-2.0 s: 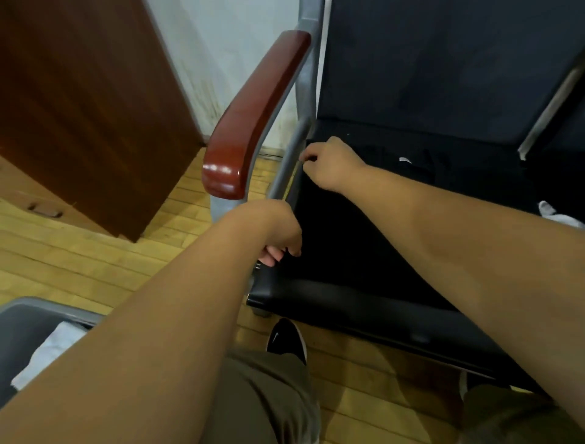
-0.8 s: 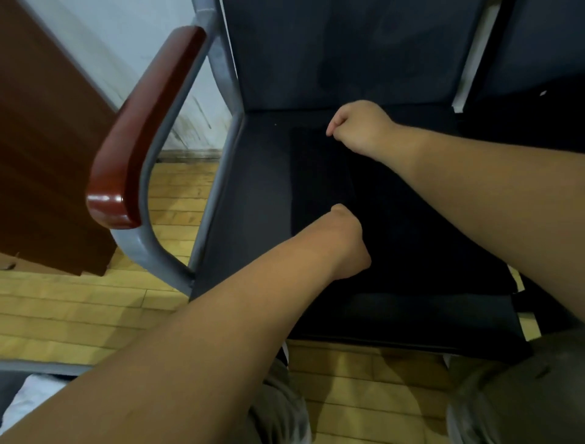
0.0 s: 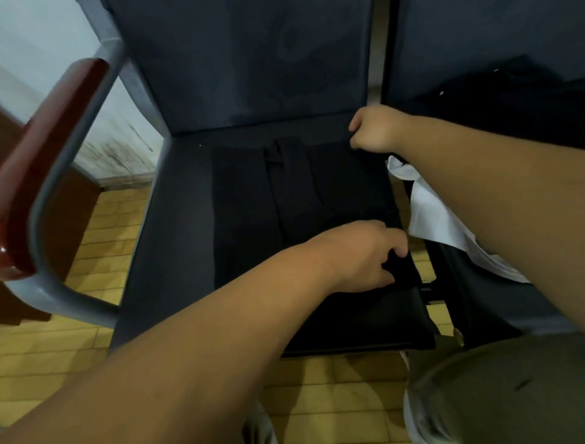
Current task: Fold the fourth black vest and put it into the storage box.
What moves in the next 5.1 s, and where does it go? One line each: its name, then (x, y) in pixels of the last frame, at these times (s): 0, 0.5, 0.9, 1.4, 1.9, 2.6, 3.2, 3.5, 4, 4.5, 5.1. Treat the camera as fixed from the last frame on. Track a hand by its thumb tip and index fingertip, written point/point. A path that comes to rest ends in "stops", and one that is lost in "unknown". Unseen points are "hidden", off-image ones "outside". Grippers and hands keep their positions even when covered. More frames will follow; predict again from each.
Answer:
black vest: (306, 211) (312, 215) (307, 205) (279, 220) (252, 234) (252, 234) (252, 234) (252, 234) (257, 249) (255, 247) (261, 269)
left hand: (391, 279)/(402, 254) (422, 281)/(418, 274) (392, 266)/(402, 261) (280, 277)/(280, 278) (219, 307)/(222, 303) (221, 270)/(207, 277) (237, 288)/(217, 290) (235, 297)/(217, 291) (214, 297)/(218, 274) (215, 260)/(220, 250) (226, 312)/(233, 302)
right hand: (357, 145)/(359, 138) (360, 156)/(374, 148) (344, 135)/(345, 131) (270, 137)/(267, 132) (220, 147)/(226, 147) (279, 216)/(284, 225) (290, 273)/(308, 264) (290, 278)/(307, 261) (295, 287)/(299, 266) (299, 265)/(288, 250) (310, 291)/(306, 284)

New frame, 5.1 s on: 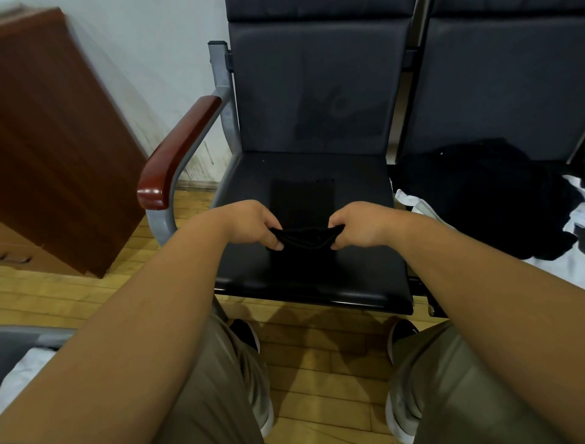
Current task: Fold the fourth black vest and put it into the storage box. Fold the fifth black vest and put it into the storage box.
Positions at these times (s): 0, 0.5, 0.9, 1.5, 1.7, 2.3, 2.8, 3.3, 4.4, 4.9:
black vest: (304, 229) (303, 230) (304, 234) (303, 237) (303, 233) (294, 217) (141, 235) (82, 363) (140, 401) (140, 401)
left hand: (281, 246)/(285, 242) (281, 210)/(281, 206) (283, 209)/(275, 209) (281, 215)/(267, 207) (281, 210)/(273, 202) (262, 215)/(254, 202) (46, 259)/(51, 240) outside (63, 435)/(66, 436) (100, 347)/(108, 349)
right hand: (333, 246)/(331, 242) (329, 211)/(326, 207) (321, 210)/(322, 209) (320, 216)/(328, 199) (321, 210)/(325, 207) (331, 201)/(335, 194) (151, 201)/(148, 204) (62, 325)/(54, 335) (82, 370)/(81, 367) (133, 314)/(126, 316)

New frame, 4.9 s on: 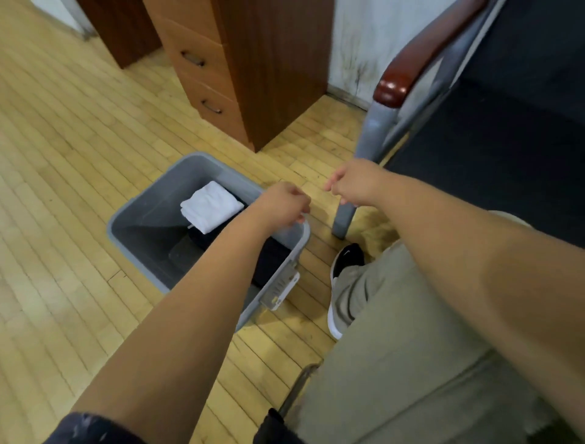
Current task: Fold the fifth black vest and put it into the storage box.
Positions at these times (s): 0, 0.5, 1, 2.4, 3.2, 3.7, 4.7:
black vest: outside outside outside outside outside (546, 207) (502, 208)
left hand: (305, 203)/(306, 207) (584, 148)/(579, 155) outside outside outside outside (529, 199)/(544, 178)
right hand: (337, 190)/(327, 189) outside outside outside outside outside outside/(581, 218)

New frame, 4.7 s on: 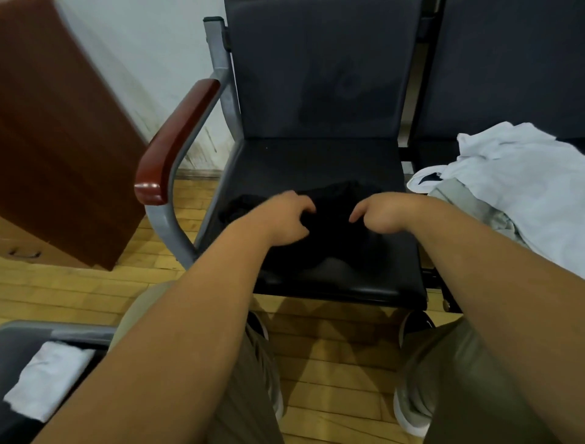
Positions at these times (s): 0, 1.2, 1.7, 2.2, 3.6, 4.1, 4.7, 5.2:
black vest: (324, 224) (334, 221) (312, 208) (292, 205) (275, 108) (315, 178) (319, 206) (321, 215)
left hand: (303, 231)/(309, 206) (340, 154)/(342, 154) (258, 123)/(270, 116) (161, 121)/(177, 119) unknown
right hand: (379, 220)/(353, 222) (360, 179)/(359, 182) (350, 211)/(350, 213) (370, 209)/(379, 208) unknown

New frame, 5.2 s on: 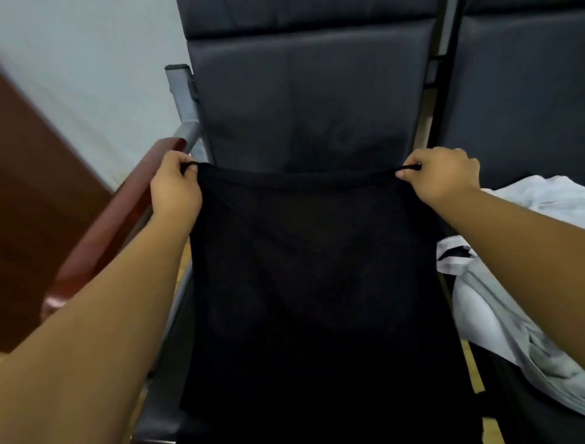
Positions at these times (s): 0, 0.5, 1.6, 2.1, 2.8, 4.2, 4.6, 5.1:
black vest: (320, 307) (321, 319) (313, 317) (313, 317) (313, 317) (313, 317) (313, 317) (314, 329)
left hand: (189, 165)/(192, 165) (222, 200)/(210, 202) (205, 385)/(182, 392) (159, 396)/(151, 393) (236, 406)/(206, 400) outside outside outside
right hand: (398, 168)/(405, 170) (381, 199)/(389, 193) (404, 397)/(402, 377) (404, 405)/(400, 380) (468, 389)/(448, 380) outside outside outside

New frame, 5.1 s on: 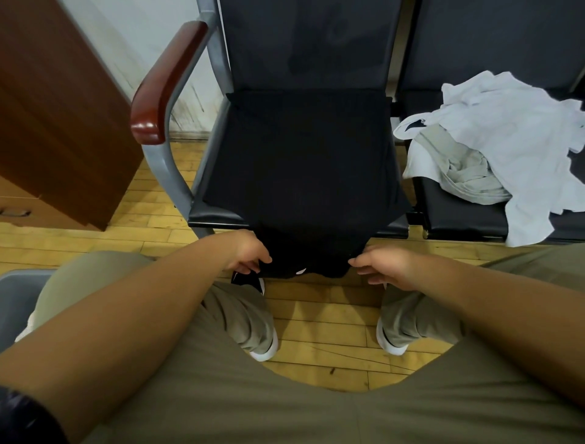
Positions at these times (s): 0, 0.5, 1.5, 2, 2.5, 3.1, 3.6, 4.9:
black vest: (307, 179) (304, 182) (304, 193) (315, 160) (315, 129) (328, 114) stops
left hand: (270, 261)/(268, 253) (272, 278)/(273, 273) (277, 264)/(275, 258) (278, 154)/(279, 151) (279, 84)/(278, 83) (286, 93)/(284, 105) (327, 132)/(325, 140) (232, 155)/(223, 151)
right hand: (349, 264)/(351, 255) (337, 263)/(336, 254) (353, 269)/(354, 267) (374, 135)/(380, 151) (352, 74)/(352, 76) (352, 92)/(349, 98) (376, 152)/(386, 151) (308, 144)/(315, 152)

